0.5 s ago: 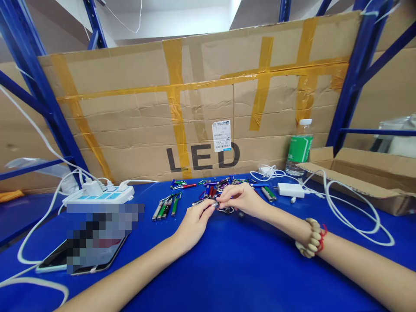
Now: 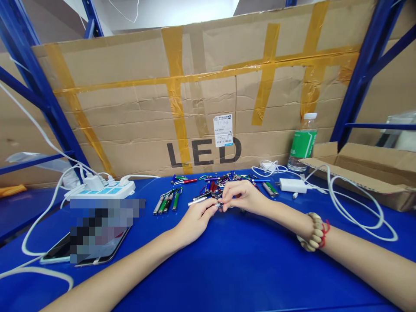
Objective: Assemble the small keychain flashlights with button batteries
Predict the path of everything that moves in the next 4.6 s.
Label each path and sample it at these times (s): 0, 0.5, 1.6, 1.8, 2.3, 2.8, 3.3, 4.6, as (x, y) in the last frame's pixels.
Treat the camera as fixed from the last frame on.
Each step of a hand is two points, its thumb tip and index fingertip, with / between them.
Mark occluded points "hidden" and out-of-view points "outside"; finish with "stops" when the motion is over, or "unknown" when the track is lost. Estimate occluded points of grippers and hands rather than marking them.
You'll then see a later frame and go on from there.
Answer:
left hand: (218, 205)/(225, 210) (216, 203)/(222, 205) (217, 202)/(223, 201) (216, 200)/(221, 201) (216, 198)/(221, 195) stops
right hand: (222, 209)/(223, 210) (216, 204)/(224, 206) (214, 197)/(226, 207) (214, 199)/(225, 204) (226, 179)/(230, 184) (233, 180)/(239, 184) (232, 198)/(232, 192) (216, 188)/(215, 191)

